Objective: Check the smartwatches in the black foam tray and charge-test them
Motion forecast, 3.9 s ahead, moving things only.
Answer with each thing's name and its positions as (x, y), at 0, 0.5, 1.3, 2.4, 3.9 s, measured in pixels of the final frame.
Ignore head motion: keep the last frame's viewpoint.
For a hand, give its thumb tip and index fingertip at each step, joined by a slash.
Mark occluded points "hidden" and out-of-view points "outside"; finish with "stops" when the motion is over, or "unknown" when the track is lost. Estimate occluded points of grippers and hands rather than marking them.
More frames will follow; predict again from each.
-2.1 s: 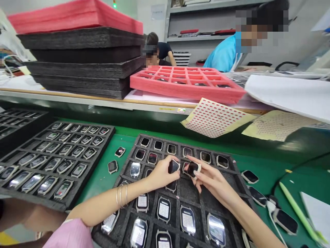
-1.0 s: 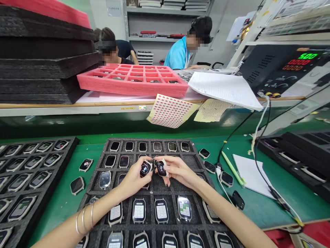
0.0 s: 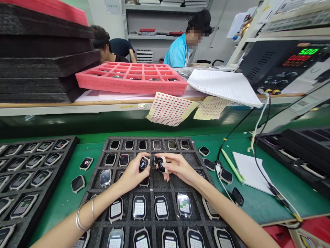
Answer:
silver smartwatch: (144, 163) (144, 164) (148, 164) (154, 172) (163, 179)
silver smartwatch: (161, 165) (162, 165) (165, 162) (181, 180) (184, 182)
left hand: (149, 167)/(151, 157) (148, 167)/(151, 157) (148, 165)/(151, 155) (158, 172)/(158, 164) (168, 193)/(169, 175)
right hand: (163, 164)/(155, 155) (164, 164)/(156, 155) (165, 162)/(159, 148) (183, 188)/(176, 172) (200, 200)/(187, 185)

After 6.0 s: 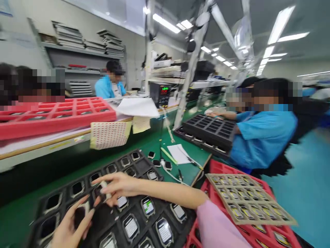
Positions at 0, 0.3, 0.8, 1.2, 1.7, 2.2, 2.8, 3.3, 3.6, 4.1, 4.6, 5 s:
silver smartwatch: hidden (84, 214) (83, 214) (79, 215) (77, 214) (75, 215) (76, 209) (80, 210) (79, 209) (67, 208) (69, 210) (27, 231)
silver smartwatch: (105, 189) (100, 193) (98, 199) (98, 199) (99, 196) (100, 195) (99, 189) (101, 194) (100, 195) (97, 204) (96, 208) (96, 208)
silver smartwatch: outside outside outside outside outside outside outside outside outside outside outside (44, 241)
right hand: (105, 193)/(92, 185) (103, 186)/(93, 185) (101, 194)/(90, 193) (101, 195)/(90, 190) (101, 194)/(92, 189) (102, 193)/(92, 190) (101, 187)/(94, 181) (102, 192)/(95, 183) (99, 201)/(94, 185) (100, 215)/(90, 198) (100, 200)/(93, 192) (60, 225)/(53, 232)

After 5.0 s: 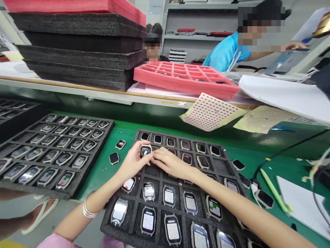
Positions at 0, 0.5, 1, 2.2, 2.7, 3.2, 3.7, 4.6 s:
silver smartwatch: (145, 152) (137, 146) (146, 158) (149, 165) (148, 164) (147, 163) (147, 163) (150, 162)
silver smartwatch: (144, 162) (151, 160) (164, 160) (163, 167) (164, 165) (164, 165) (164, 165) (167, 163)
left hand: (153, 154)/(150, 144) (145, 150)/(142, 138) (154, 162)/(153, 152) (154, 168)/(158, 158) (152, 167)/(156, 156) (152, 166)/(155, 155) (152, 166)/(155, 156) (149, 161)/(155, 154)
right hand: (153, 162)/(148, 162) (142, 162)/(146, 164) (164, 160)/(157, 149) (163, 166)/(156, 157) (164, 164)/(157, 156) (163, 164)/(157, 156) (164, 164)/(157, 156) (168, 160)/(162, 150)

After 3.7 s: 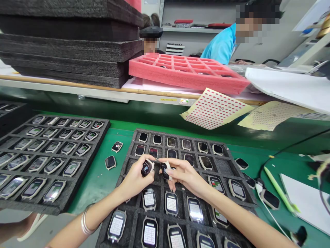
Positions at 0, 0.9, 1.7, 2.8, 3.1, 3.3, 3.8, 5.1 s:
silver smartwatch: (147, 168) (150, 166) (136, 153) (141, 161) (142, 163) (142, 163) (144, 165) (144, 166)
silver smartwatch: (166, 170) (169, 167) (155, 171) stops
silver smartwatch: (139, 150) (139, 150) hidden (155, 153) (158, 157) (159, 158) (161, 161) (160, 161)
left hand: (153, 171)/(155, 159) (149, 166)/(156, 157) (138, 153)/(139, 143) (148, 164)/(147, 147) (149, 165)/(150, 148) (149, 165)/(148, 148) (150, 169)/(153, 155) (149, 168)/(152, 154)
right hand: (166, 170)/(158, 159) (170, 164)/(163, 152) (150, 179)/(146, 160) (159, 152)/(154, 143) (162, 156)/(155, 144) (164, 158)/(156, 146) (165, 162)/(156, 151) (162, 161)/(155, 151)

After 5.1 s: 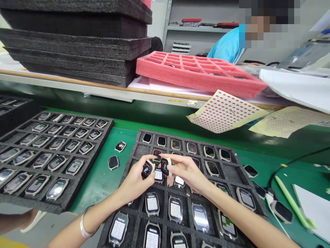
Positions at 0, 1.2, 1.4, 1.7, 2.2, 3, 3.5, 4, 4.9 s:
silver smartwatch: (147, 169) (150, 165) (149, 165) (140, 156) (139, 156) (147, 164) (148, 168) stops
silver smartwatch: (166, 166) (167, 164) (168, 165) (160, 157) (153, 155) (144, 151) stops
silver smartwatch: (157, 153) (157, 153) (157, 153) (157, 153) (157, 154) (171, 158) (170, 167) (169, 169) (169, 170)
left hand: (153, 171)/(156, 157) (150, 165)/(157, 154) (150, 165)/(156, 154) (142, 157)/(144, 145) (145, 156)/(145, 146) (152, 167)/(153, 148) (153, 172)/(155, 155) (152, 173)/(156, 155) (152, 171)/(156, 159)
right hand: (168, 166)/(159, 154) (169, 161)/(162, 151) (167, 164)/(162, 151) (156, 166)/(155, 147) (153, 151)/(154, 150) (170, 155)/(165, 147) (174, 167)/(163, 155) (171, 170)/(161, 158) (170, 171)/(161, 159)

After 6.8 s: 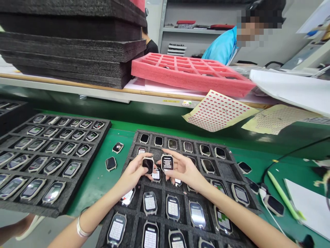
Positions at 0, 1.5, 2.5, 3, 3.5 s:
silver smartwatch: (148, 165) (154, 150) (158, 158) (159, 155) (157, 160)
silver smartwatch: hidden (174, 154) (177, 160) stops
left hand: (149, 168)/(153, 155) (160, 155)/(159, 142) (164, 166)/(166, 152) (167, 165)/(163, 150) (162, 166)/(165, 154)
right hand: (166, 171)/(163, 148) (179, 151)/(172, 139) (182, 158)/(171, 150) unknown

